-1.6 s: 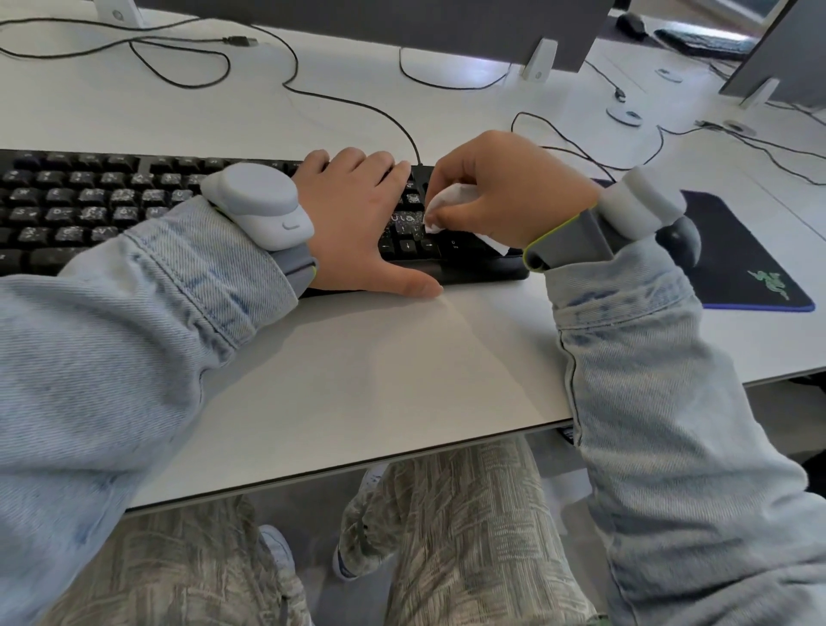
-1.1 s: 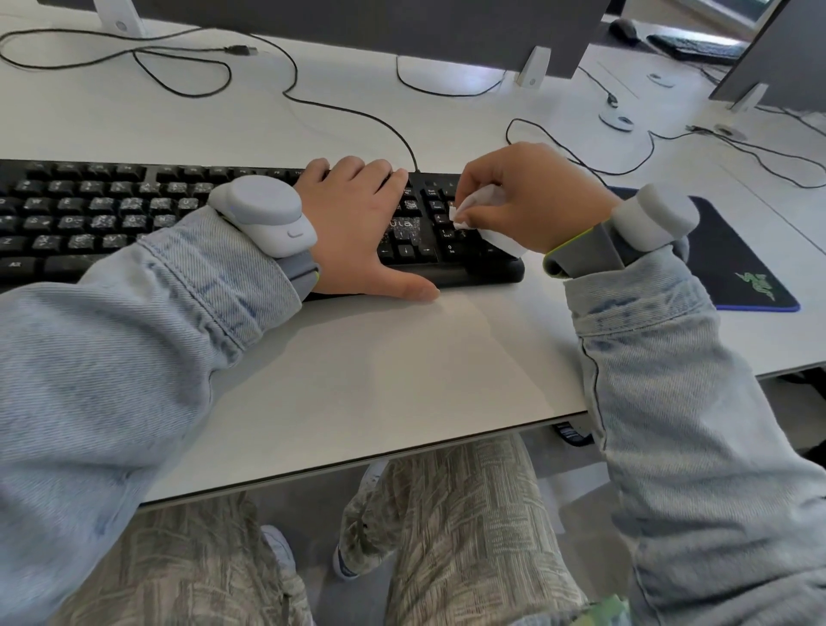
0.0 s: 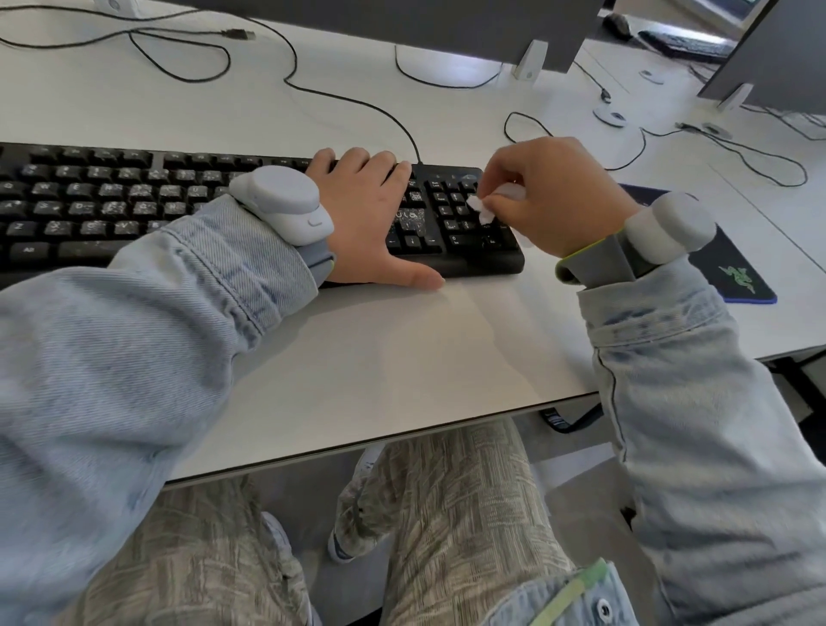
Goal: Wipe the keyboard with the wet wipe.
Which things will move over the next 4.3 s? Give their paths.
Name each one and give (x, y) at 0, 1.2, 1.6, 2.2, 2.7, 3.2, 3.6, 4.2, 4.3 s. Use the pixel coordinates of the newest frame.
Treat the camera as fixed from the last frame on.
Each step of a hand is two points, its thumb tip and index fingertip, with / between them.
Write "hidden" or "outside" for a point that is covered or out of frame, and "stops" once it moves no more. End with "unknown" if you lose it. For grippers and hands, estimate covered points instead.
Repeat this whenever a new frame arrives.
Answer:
white wet wipe: (493, 201) (516, 214) (482, 224) (452, 180) (445, 178) (457, 232) (521, 250) (476, 169) (480, 175)
right hand: (492, 184)/(483, 187) (501, 210)/(510, 213) (469, 224)/(477, 224) (443, 168)/(448, 171) (436, 177)/(431, 182) (445, 223)/(449, 227) (509, 243)/(520, 248) (474, 158)/(481, 158) (476, 165)/(491, 170)

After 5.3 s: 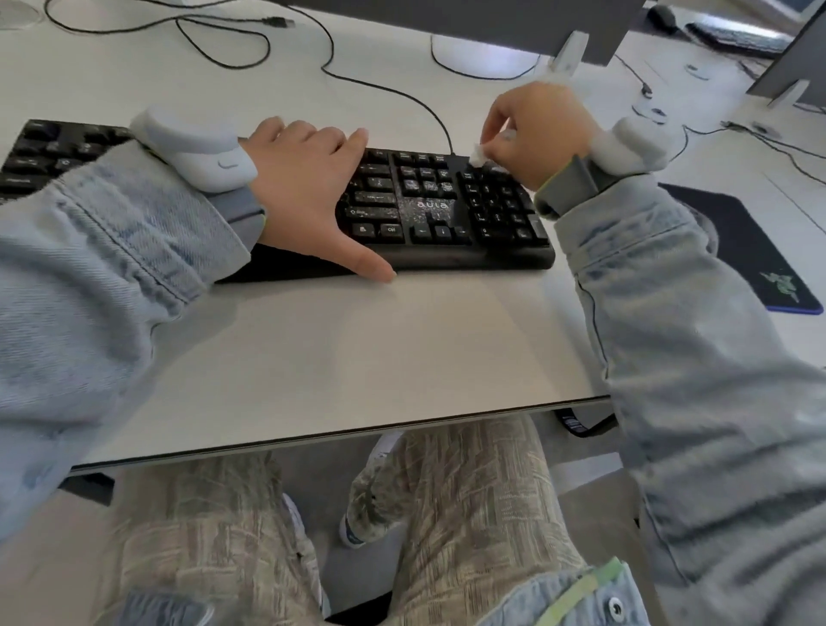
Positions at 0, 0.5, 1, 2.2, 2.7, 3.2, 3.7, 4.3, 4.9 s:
white wet wipe: (485, 151) (398, 134) (402, 163) (452, 163) (421, 130) (438, 142) (445, 129) (448, 134) (448, 139)
right hand: (484, 137)/(481, 141) (392, 128)/(390, 132) (392, 163)/(401, 165) (438, 127)/(434, 134) (405, 133)/(409, 132) (419, 143)/(428, 141) (426, 135)/(432, 137) (431, 130)/(439, 134) (430, 137)/(437, 140)

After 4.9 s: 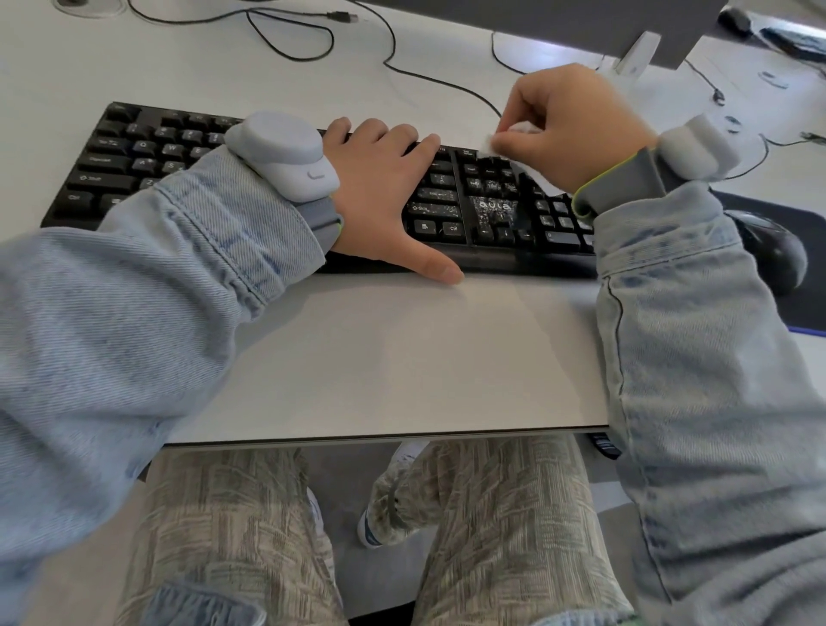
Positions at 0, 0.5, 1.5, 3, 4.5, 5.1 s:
white wet wipe: (516, 137) (522, 137) (501, 165) (526, 155) (534, 186) (550, 208)
right hand: (497, 134)/(504, 138) (506, 138)/(516, 138) (478, 162)/(483, 159) (515, 149)/(507, 153) (511, 166)/(510, 172) (523, 189)/(531, 191)

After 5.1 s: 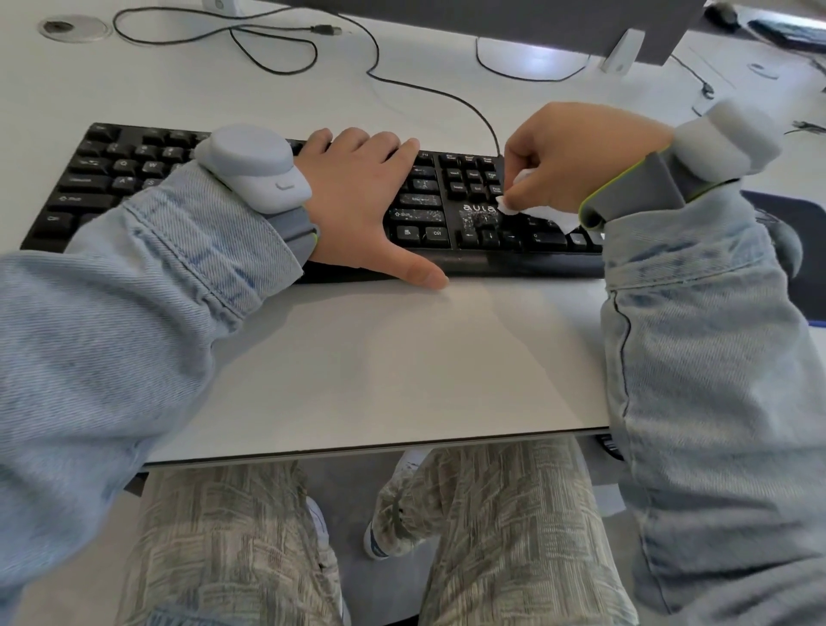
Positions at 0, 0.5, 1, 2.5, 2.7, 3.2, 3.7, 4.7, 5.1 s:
white wet wipe: (536, 209) (519, 208) (544, 221) (536, 232) (540, 226) (514, 249) (536, 251) (493, 243) (464, 159)
right hand: (508, 191)/(515, 192) (487, 193)/(494, 193) (496, 213)/(512, 210) (488, 210)/(503, 205) (497, 202)/(508, 202) (458, 233)/(479, 226) (503, 218)/(515, 221) (476, 238)/(481, 240) (445, 113)/(440, 124)

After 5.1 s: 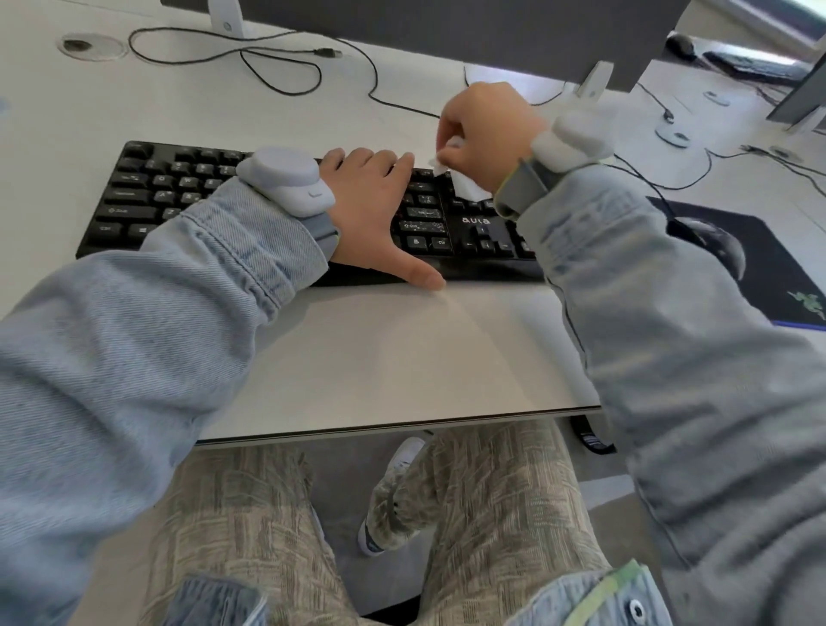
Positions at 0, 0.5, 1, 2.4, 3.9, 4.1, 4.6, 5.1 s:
white wet wipe: (462, 178) (479, 232) (503, 240) (376, 146) (447, 175) (448, 174) (410, 149) (416, 155)
left hand: (444, 284)/(405, 157) (445, 284)/(401, 155) (448, 286)/(403, 152) (365, 283)/(350, 140) (378, 268)/(347, 147) stops
right hand: (447, 139)/(441, 147) (452, 203)/(452, 211) (499, 202)/(478, 206) (377, 143)/(366, 157) (440, 168)/(446, 169) (444, 163)/(449, 164) (396, 150)/(396, 149) (399, 142)/(393, 144)

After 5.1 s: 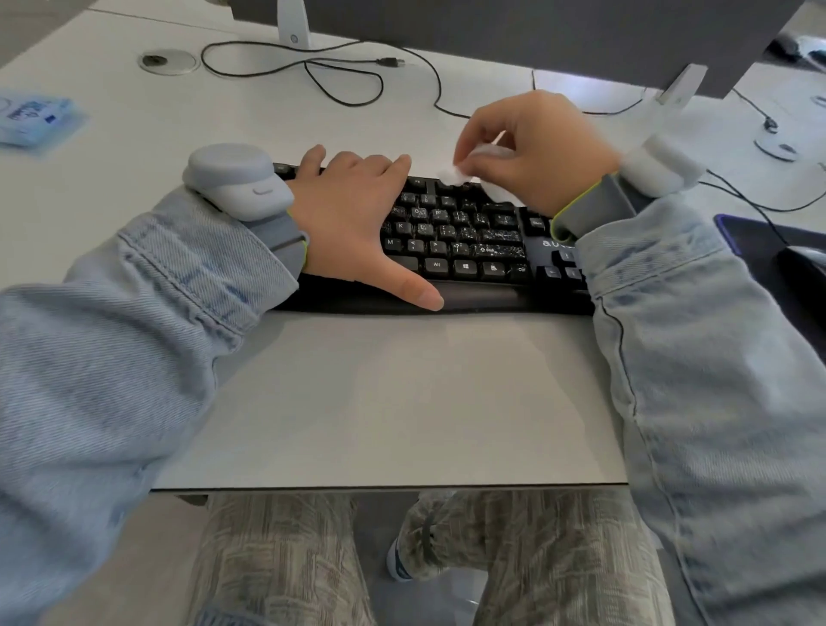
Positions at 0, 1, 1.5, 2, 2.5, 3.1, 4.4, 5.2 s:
white wet wipe: (483, 170) (507, 177) (540, 194) (548, 207) (554, 214) (554, 224) (527, 234) (556, 265)
right hand: (465, 157)/(457, 158) (492, 172)/(486, 173) (510, 178)/(509, 176) (518, 185)/(520, 185) (517, 196)/(519, 187) (520, 202)/(528, 201) (499, 207)/(505, 211) (519, 243)/(533, 246)

